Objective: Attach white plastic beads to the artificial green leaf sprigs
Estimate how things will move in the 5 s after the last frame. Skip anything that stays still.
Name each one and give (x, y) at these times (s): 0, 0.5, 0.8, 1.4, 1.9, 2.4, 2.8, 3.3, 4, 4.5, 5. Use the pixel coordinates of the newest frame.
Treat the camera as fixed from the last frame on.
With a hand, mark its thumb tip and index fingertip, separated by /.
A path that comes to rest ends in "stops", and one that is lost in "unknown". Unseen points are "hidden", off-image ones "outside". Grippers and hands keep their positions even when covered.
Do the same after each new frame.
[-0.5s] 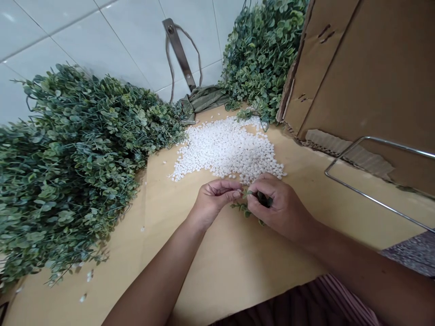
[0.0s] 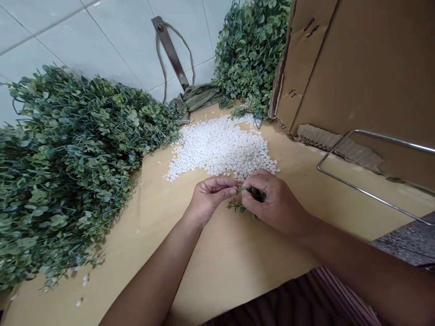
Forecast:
green artificial leaf sprig: (246, 200) (245, 199) (245, 198) (244, 194) (244, 196) (255, 189) (261, 195) (254, 194) (251, 211) (241, 205) (237, 210)
white plastic bead: hidden hidden hidden hidden hidden hidden (264, 176) hidden hidden hidden (224, 196)
left hand: (240, 192)/(234, 184) (242, 187)/(238, 182) (241, 186)/(238, 181) (244, 186)/(238, 183) (245, 187)/(239, 182) (232, 195)/(232, 185) (251, 195)/(242, 190) (239, 186)/(233, 188) (234, 220)/(229, 219) (217, 216)/(214, 215) (174, 179)/(179, 175)
right hand: (247, 193)/(252, 202) (248, 190)/(252, 201) (245, 189)/(251, 199) (243, 186)/(247, 194) (242, 186)/(248, 195) (255, 173)/(257, 181) (256, 182)/(254, 182) (256, 202)/(252, 197) (255, 199)/(256, 201) (243, 196)/(235, 195) (232, 194)/(239, 206)

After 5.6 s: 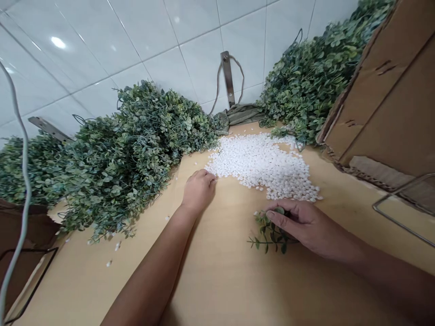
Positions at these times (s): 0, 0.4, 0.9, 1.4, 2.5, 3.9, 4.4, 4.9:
green artificial leaf sprig: (271, 231) (253, 222) (259, 213) (260, 215) (262, 214) (259, 212) (262, 213) (264, 215)
white plastic bead: hidden (242, 203) (247, 199) (249, 199) (252, 197) (255, 199) (250, 207) (253, 208)
left hand: (215, 181)/(217, 183) (245, 205)/(241, 201) (251, 202)/(248, 198) (252, 203)/(250, 198) (257, 199)/(255, 198) (256, 204)/(253, 201) (260, 211)/(253, 208) (219, 188)/(219, 188)
right hand: (264, 212)/(265, 226) (250, 203)/(257, 215) (252, 201)/(253, 209) (250, 200)/(253, 212) (257, 196)/(259, 208) (258, 199)/(258, 207) (254, 219)/(257, 219) (258, 216)/(263, 227)

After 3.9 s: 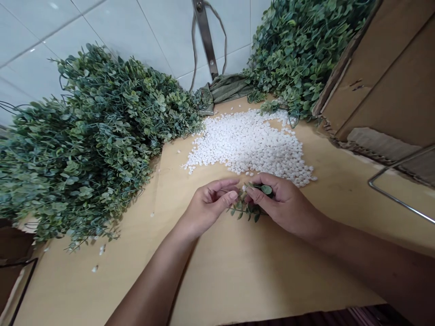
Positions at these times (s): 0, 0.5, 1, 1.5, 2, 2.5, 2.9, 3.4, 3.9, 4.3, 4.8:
green artificial leaf sprig: (249, 203) (252, 204) (254, 205) (256, 204) (261, 202) (263, 201) (264, 200) (263, 200) (260, 204) stops
white plastic bead: (243, 188) (239, 197) (242, 198) (246, 196) (250, 195) (251, 193) (251, 193) (251, 193) (246, 199) (247, 194) (247, 193)
left hand: (245, 196)/(242, 190) (249, 203)/(241, 199) (204, 179)/(204, 178) (200, 175)/(198, 175) (244, 195)/(240, 191) (245, 194)/(241, 189) (246, 195)/(242, 192) (247, 195)/(243, 192) (253, 196)/(246, 194) (249, 195)/(244, 193) (250, 194)/(244, 192)
right hand: (247, 188)/(247, 196) (244, 210)/(247, 210) (247, 207)/(253, 218) (247, 200)/(248, 212) (248, 203)/(254, 211) (250, 199)/(249, 205) (250, 200)/(252, 207) (250, 200)/(253, 207) (248, 200)/(258, 212) (246, 197)/(247, 207) (246, 195)/(249, 206)

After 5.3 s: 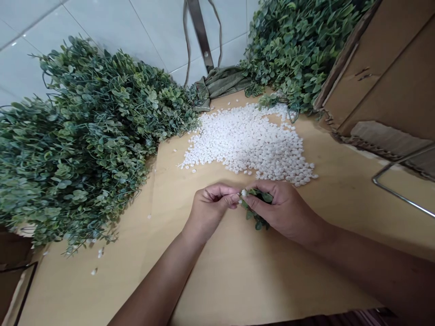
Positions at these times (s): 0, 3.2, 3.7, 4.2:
green artificial leaf sprig: hidden hidden (120, 198) (97, 230)
left hand: (246, 196)/(241, 195) (137, 233)/(145, 219) (123, 207)/(133, 201) (98, 243)/(113, 233)

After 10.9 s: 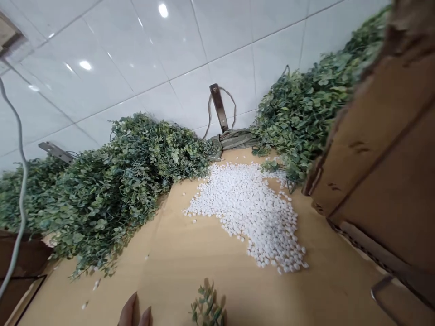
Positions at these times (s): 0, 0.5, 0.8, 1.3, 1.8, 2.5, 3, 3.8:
green artificial leaf sprig: (208, 310) (208, 310) (208, 310) (208, 310) (210, 306) (220, 293) (209, 314) (216, 317)
white plastic bead: hidden hidden hidden hidden hidden (189, 256) (201, 287) (202, 299)

